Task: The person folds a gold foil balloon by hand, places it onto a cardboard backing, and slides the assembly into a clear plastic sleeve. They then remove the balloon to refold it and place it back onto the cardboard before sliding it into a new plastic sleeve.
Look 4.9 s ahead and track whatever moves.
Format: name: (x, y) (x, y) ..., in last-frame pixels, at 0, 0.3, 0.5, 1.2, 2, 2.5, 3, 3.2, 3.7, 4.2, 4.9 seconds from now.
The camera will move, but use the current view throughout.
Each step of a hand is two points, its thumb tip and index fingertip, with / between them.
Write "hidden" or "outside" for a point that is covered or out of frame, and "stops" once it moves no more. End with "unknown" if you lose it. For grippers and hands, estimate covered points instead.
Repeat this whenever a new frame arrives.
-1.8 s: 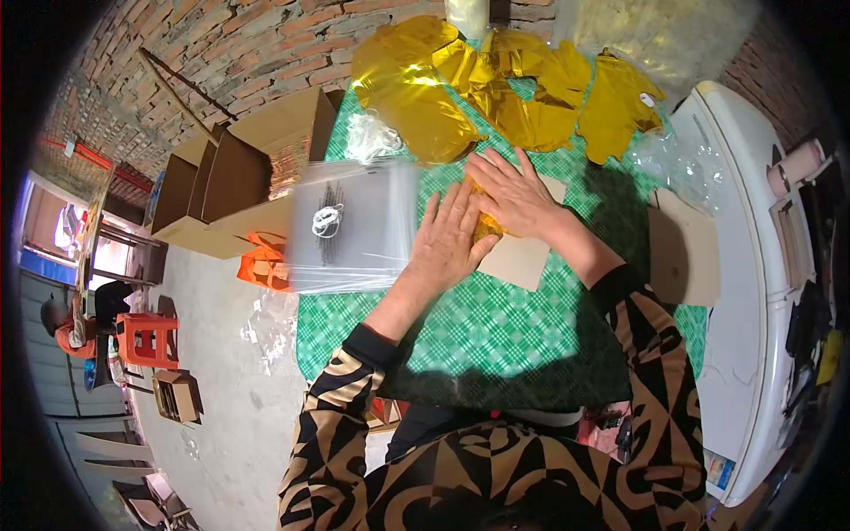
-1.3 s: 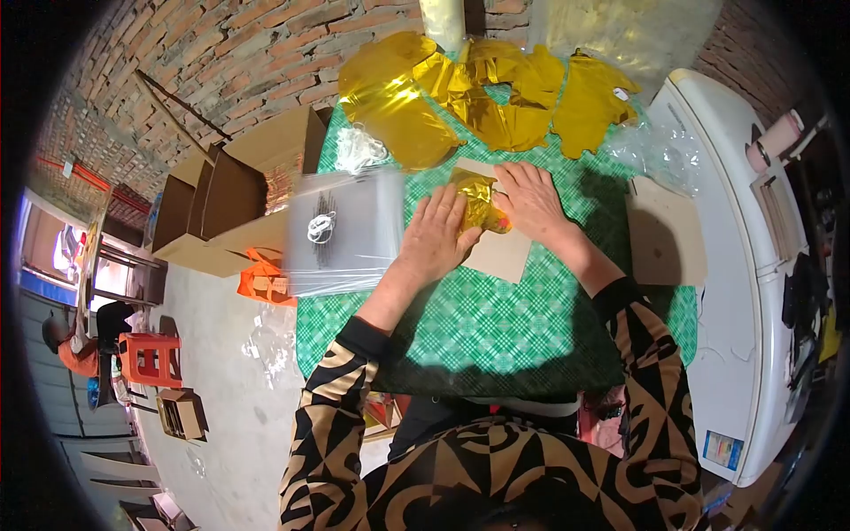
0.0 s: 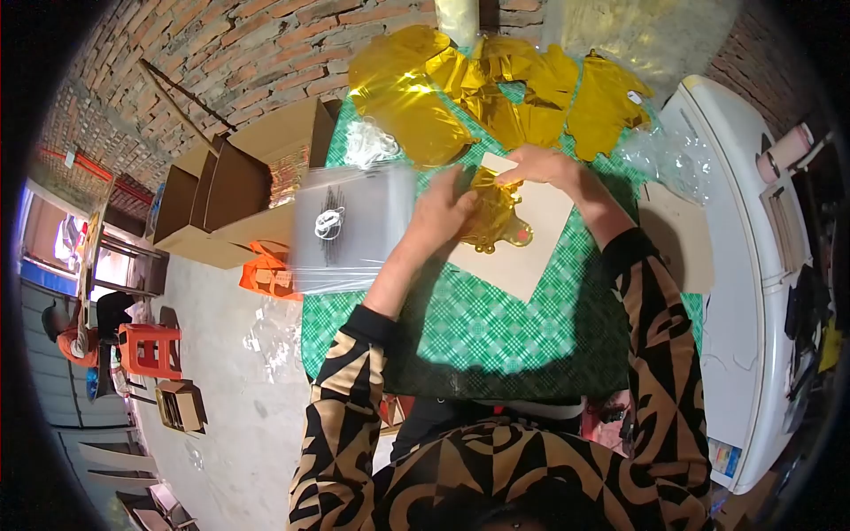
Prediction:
folded gold foil balloon: (489, 212) (551, 227) (565, 269) (529, 348) (537, 345) (538, 344) (538, 348) (537, 348) (536, 345) stops
beige cardboard sheet with hang slot: (510, 226) (569, 230) (583, 265) (539, 334) (548, 327) (548, 326) (548, 326) (548, 326) (538, 321) (587, 224) (589, 222)
left hand: (470, 194)/(463, 178) (527, 210)/(529, 220) (548, 254)/(551, 260) (513, 361)/(524, 372) (543, 385)/(556, 342) (535, 381)/(555, 346) (535, 376)/(556, 345) (536, 377)/(555, 344) (538, 380)/(552, 343) (541, 382)/(553, 342) (536, 379)/(544, 341)
right hand: (498, 184)/(506, 177) (544, 190)/(547, 178) (554, 232)/(553, 210) (548, 405)/(542, 388) (557, 384)/(552, 369) (529, 416)/(546, 374) (567, 403)/(579, 370) (597, 327)/(612, 293) (581, 279)/(585, 273) (640, 194)/(638, 192) (531, 385)/(550, 333)

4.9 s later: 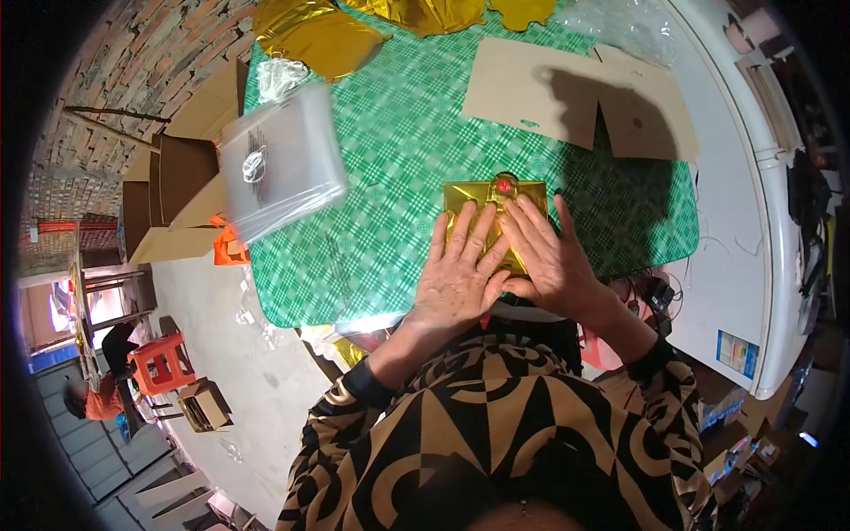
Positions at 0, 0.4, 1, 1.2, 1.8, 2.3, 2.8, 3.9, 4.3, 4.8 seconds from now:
left hand: (506, 275)/(506, 229) (506, 274)/(509, 224) (505, 276)/(498, 217) (505, 278)/(499, 219) (506, 278)/(500, 221) (508, 272)/(502, 219) (497, 269)/(498, 219) (406, 246)/(396, 197) (422, 201)/(415, 153) (457, 194)/(453, 151)
right hand: (500, 283)/(508, 217) (519, 235)/(508, 197) (515, 227)/(509, 199) (508, 226)/(506, 204) (506, 208)/(505, 200) (508, 219)/(505, 198) (489, 299)/(511, 226) (491, 296)/(512, 225) unknown

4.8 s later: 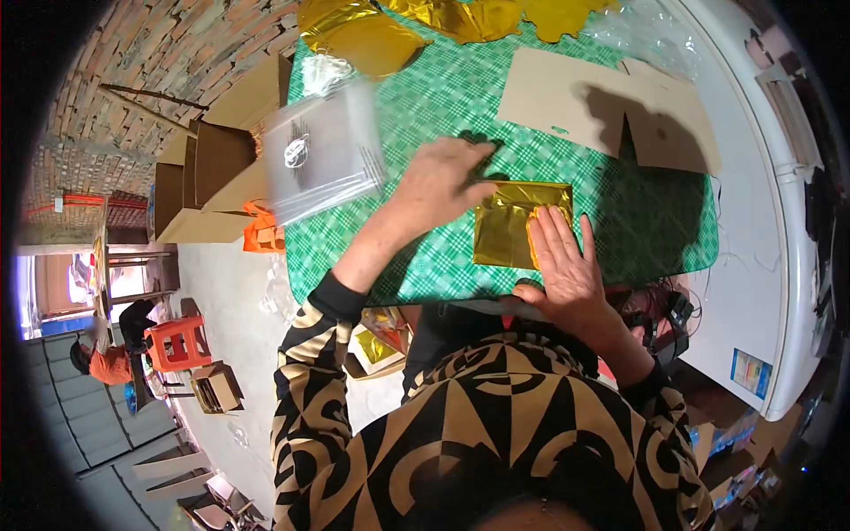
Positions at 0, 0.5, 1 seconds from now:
left hand: (490, 190)/(488, 150) (529, 210)/(516, 185) (528, 222)/(523, 202)

